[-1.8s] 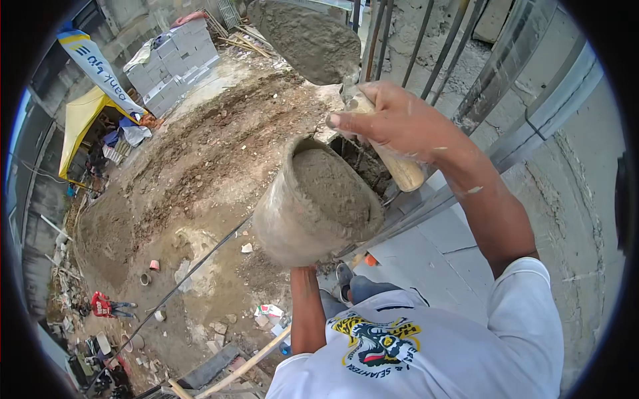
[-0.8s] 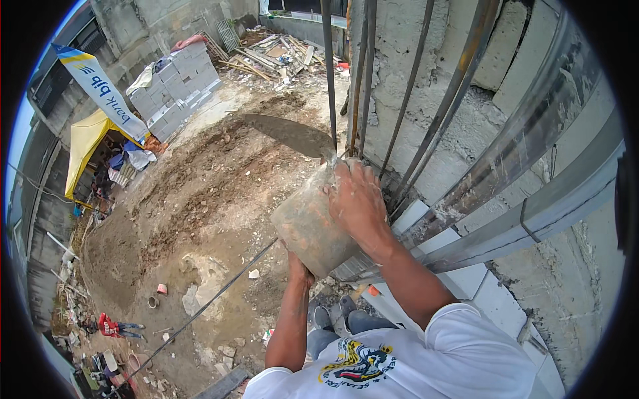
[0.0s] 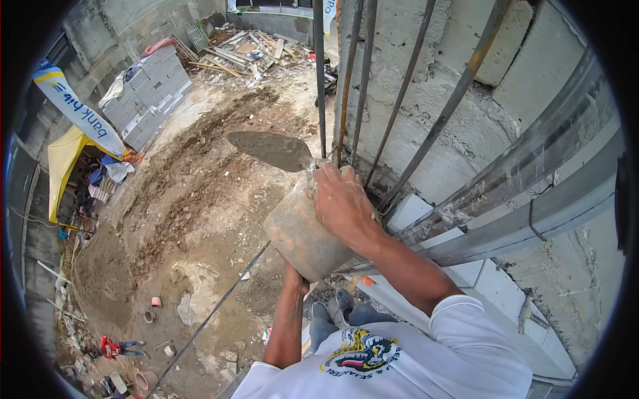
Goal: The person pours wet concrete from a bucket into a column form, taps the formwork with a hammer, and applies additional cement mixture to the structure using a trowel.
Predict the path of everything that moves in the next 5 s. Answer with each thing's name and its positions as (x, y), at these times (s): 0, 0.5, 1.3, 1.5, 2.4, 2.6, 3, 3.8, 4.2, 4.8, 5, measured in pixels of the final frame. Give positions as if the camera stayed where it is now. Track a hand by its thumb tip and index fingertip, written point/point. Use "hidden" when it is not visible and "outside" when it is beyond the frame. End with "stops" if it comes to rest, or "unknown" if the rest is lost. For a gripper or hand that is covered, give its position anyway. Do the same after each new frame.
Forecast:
cement-coated bucket: (312, 227) (313, 224) (320, 231) (309, 241) (311, 236) (305, 242) (299, 242) (301, 241) (298, 240) (281, 257) (275, 271)
wooden-handled trowel: (295, 158) (298, 158) (255, 213) (276, 220) (369, 233) (361, 225) (368, 222) (376, 234) (378, 234) (334, 216) (331, 263)
left hand: (292, 253)/(302, 249) (294, 256)/(305, 250) (262, 264)/(265, 251) (272, 264)/(263, 254) (284, 258)/(271, 248) (277, 265)/(263, 256) (274, 265)/(265, 257) (270, 260)/(263, 251) (270, 256)/(265, 248) (259, 276)/(247, 259) (248, 284)/(236, 268)
right hand: (320, 203)/(321, 192) (321, 202)/(322, 189) (278, 260)/(284, 239) (305, 269)/(311, 246) (376, 260)/(381, 249) (373, 256)/(374, 246) (380, 260)/(381, 242) (383, 268)/(384, 249) (383, 270)/(392, 255) (362, 244)/(358, 231) (354, 278)/(353, 270)

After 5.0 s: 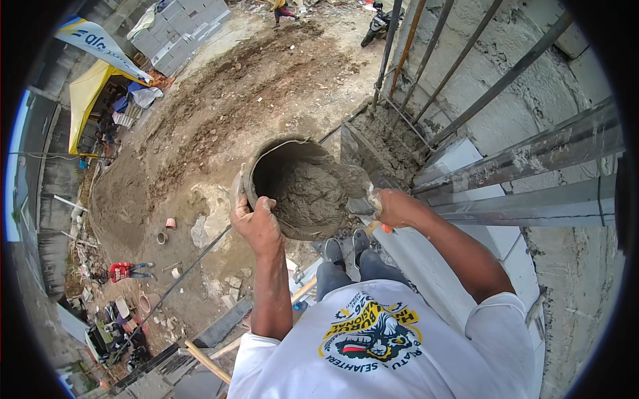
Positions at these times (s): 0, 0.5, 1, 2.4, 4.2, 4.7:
cement-coated bucket: (298, 188) (283, 211) (281, 219) (301, 236) (337, 247) (337, 247)
wooden-handled trowel: (359, 192) (312, 239) (304, 226) (385, 142) (357, 146) (363, 163)
left hand: (265, 198)/(254, 179) (269, 218)/(263, 193) (244, 241)/(232, 228) (284, 250)/(272, 238) (302, 277)/(297, 275) (291, 290)/(290, 288)
right hand: (381, 213)/(381, 204) (333, 260)/(332, 254) (337, 267)/(334, 255) (401, 166)/(403, 167) (352, 136)/(358, 145) (348, 151)/(360, 159)

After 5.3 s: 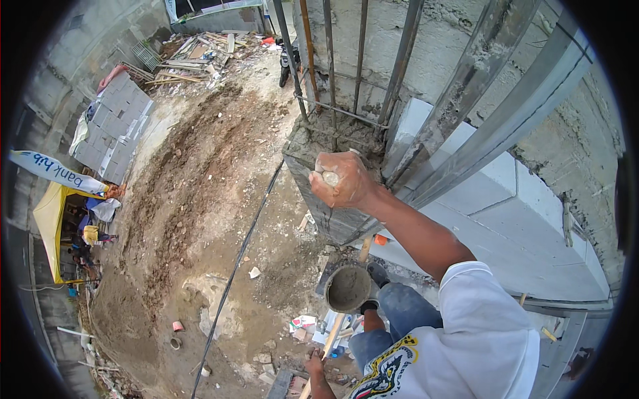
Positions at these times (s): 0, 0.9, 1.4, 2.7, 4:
wooden-handled trowel: (330, 178) (336, 177) (345, 167) stops
claw hammer: (568, 225) (568, 225) (567, 217) (354, 175) (278, 64)
left hand: (314, 352)/(312, 348) (325, 345)/(323, 342) (308, 324)/(311, 321) (314, 319)/(313, 316) (343, 371)/(346, 367)
right hand: (316, 174)/(329, 175) (322, 174)/(333, 175) (558, 204)/(557, 193) (362, 197)/(387, 168) (290, 60)/(314, 32)

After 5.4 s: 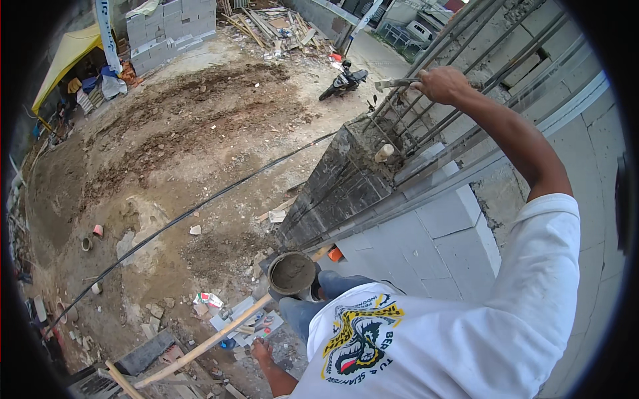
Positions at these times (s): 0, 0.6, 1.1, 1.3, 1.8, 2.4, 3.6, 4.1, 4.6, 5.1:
claw hammer: (407, 83) (412, 81) (387, 103) (386, 101) (415, 86) (420, 133) (446, 129) (444, 137) (430, 136) (453, 120)
left hand: (254, 340)/(255, 337) (250, 336)/(251, 334) (250, 337)/(252, 335) (251, 344)/(253, 343) (245, 326)/(248, 324) (253, 322)/(257, 322) (258, 325)/(259, 324) (254, 317)/(254, 315) (248, 320)/(249, 319) (253, 315)/(254, 313)
right hand: (413, 86)/(428, 83) (418, 84)/(435, 82) (407, 99)/(420, 91) (402, 106)/(413, 95) (417, 90)/(431, 85) (439, 134)/(452, 121) (452, 131)/(471, 126) (454, 140)/(471, 133) (444, 139)/(461, 133) (454, 130)/(473, 127)

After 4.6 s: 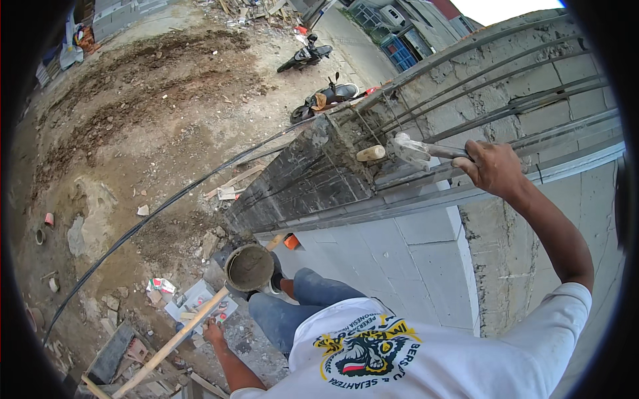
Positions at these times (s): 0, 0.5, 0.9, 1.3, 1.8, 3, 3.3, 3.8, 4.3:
claw hammer: (441, 152) (466, 139) (442, 139) (429, 108) (415, 98) (420, 99) (414, 90) (427, 146) (464, 136)
left hand: (211, 318)/(211, 317) (215, 312)/(216, 310) (209, 312)/(209, 311) (209, 318)/(209, 314) (213, 328)/(215, 327) (218, 326)/(220, 324) (217, 330)/(218, 328) (213, 324)/(214, 322) (214, 303)/(216, 301)
right hand: (458, 161)/(473, 156) (467, 150)/(484, 151) (455, 157)/(476, 156) (445, 120)/(463, 116) (433, 112)/(445, 101) (437, 111)/(447, 104) (433, 101)/(445, 95) (448, 153)/(460, 143) (470, 137)/(485, 140)

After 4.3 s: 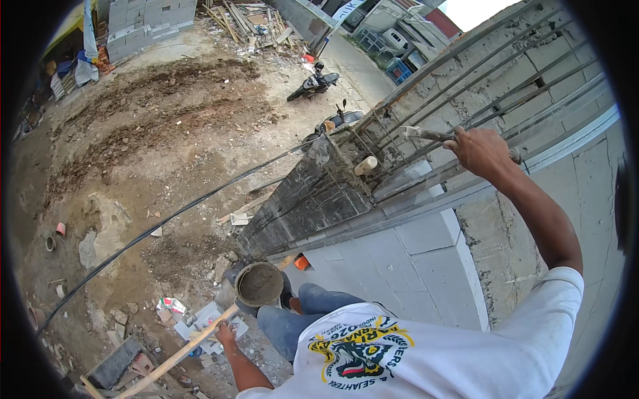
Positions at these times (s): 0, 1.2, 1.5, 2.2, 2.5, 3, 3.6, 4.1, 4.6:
claw hammer: (443, 138) (382, 107) (380, 106) (426, 130) (437, 150) (391, 111) (405, 98) (371, 109) (407, 98)
left hand: (223, 318)/(225, 317) (215, 332)/(215, 329) (216, 335)/(215, 332) (214, 320)/(215, 318) (215, 295)/(217, 295) (223, 340)/(227, 340) (217, 344)/(219, 342) (215, 340)/(219, 338) (220, 347)/(222, 345)
right hand: (448, 138)/(464, 138) (405, 111)/(415, 103) (401, 109)/(413, 102) (447, 143)/(461, 143) (447, 158)/(461, 156) (418, 130)/(433, 127) (414, 109)/(428, 105) (399, 110)/(410, 103) (415, 105)/(430, 101)

